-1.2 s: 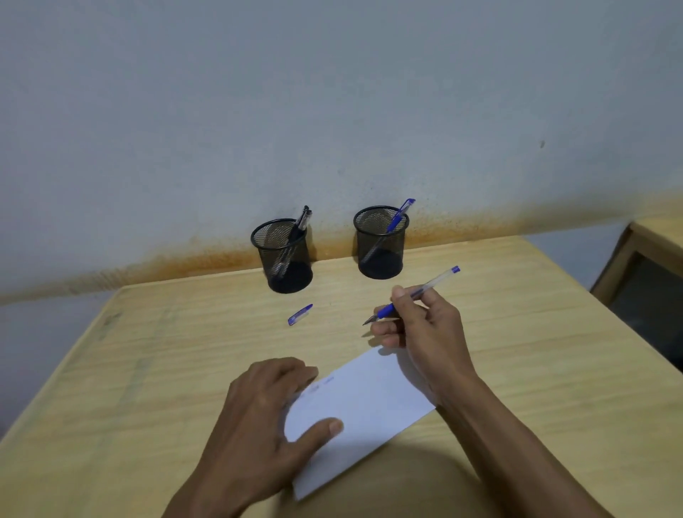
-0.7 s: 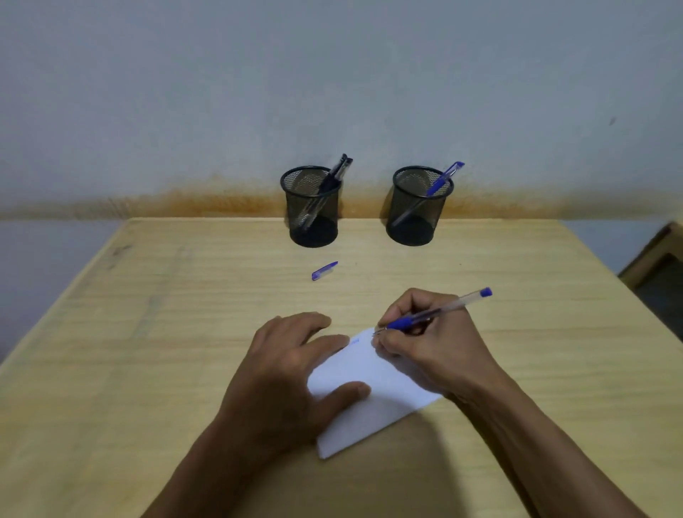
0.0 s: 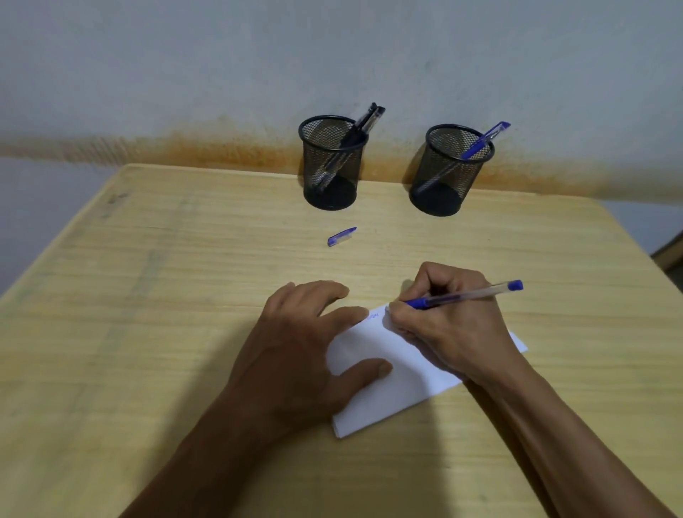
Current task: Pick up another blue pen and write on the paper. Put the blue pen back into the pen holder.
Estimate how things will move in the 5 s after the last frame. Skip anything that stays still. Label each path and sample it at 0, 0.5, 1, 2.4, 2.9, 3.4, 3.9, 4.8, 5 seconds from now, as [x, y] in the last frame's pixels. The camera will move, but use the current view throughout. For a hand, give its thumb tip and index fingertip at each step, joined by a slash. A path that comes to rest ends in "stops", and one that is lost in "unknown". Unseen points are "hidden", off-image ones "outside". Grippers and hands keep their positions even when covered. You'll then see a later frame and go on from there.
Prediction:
blue pen with clear barrel: [456, 297] [460, 294] [464, 295] [493, 284] [491, 284] [495, 267] [546, 229] [483, 240] [451, 238]
blue and clear pen cap: [341, 236] [341, 236] [341, 236] [341, 236] [344, 234] [367, 227] [389, 263] [393, 263] [384, 250]
left hand: [385, 366]/[364, 320] [385, 364]/[364, 320] [387, 366]/[364, 320] [385, 361]/[362, 315] [342, 235]/[336, 241] [357, 225]/[364, 231] [377, 270]/[397, 262] [391, 270]/[410, 260] [380, 258]/[389, 248]
right hand: [393, 310]/[411, 312] [398, 312]/[418, 313] [399, 312]/[420, 313] [425, 289]/[433, 291] [425, 270]/[442, 272] [445, 257]/[456, 249] [496, 231]/[489, 230] [458, 220]/[429, 243] [468, 245]/[471, 263]

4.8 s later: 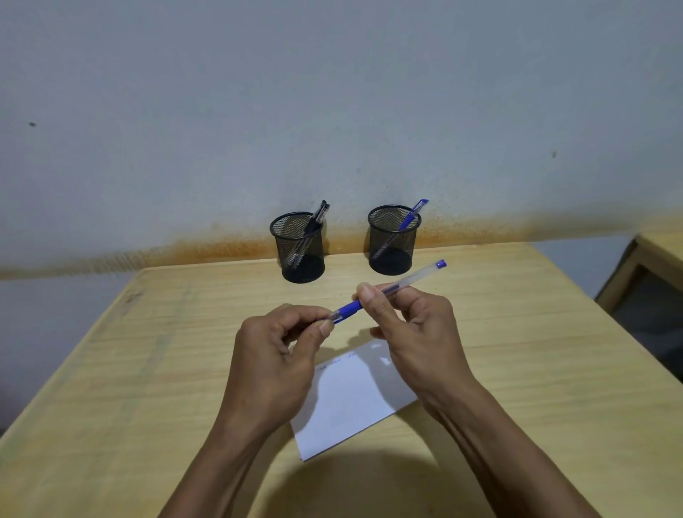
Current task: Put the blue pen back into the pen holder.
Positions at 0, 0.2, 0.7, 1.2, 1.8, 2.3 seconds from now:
blue pen with clear barrel: [384, 293] [369, 294] [364, 276] [436, 189] [402, 225] [401, 226]
blue and clear pen cap: [331, 318] [326, 309] [383, 281] [462, 159] [420, 206] [420, 206]
left hand: [326, 323]/[335, 313] [320, 316]/[323, 307] [362, 276]/[363, 262] [407, 222]/[375, 199] [403, 225]/[385, 213] [404, 224]/[384, 213]
right hand: [359, 282]/[350, 300] [380, 297]/[389, 310] [381, 282]/[382, 280] [448, 171]/[448, 179] [421, 210]/[423, 215] [427, 210]/[428, 216]

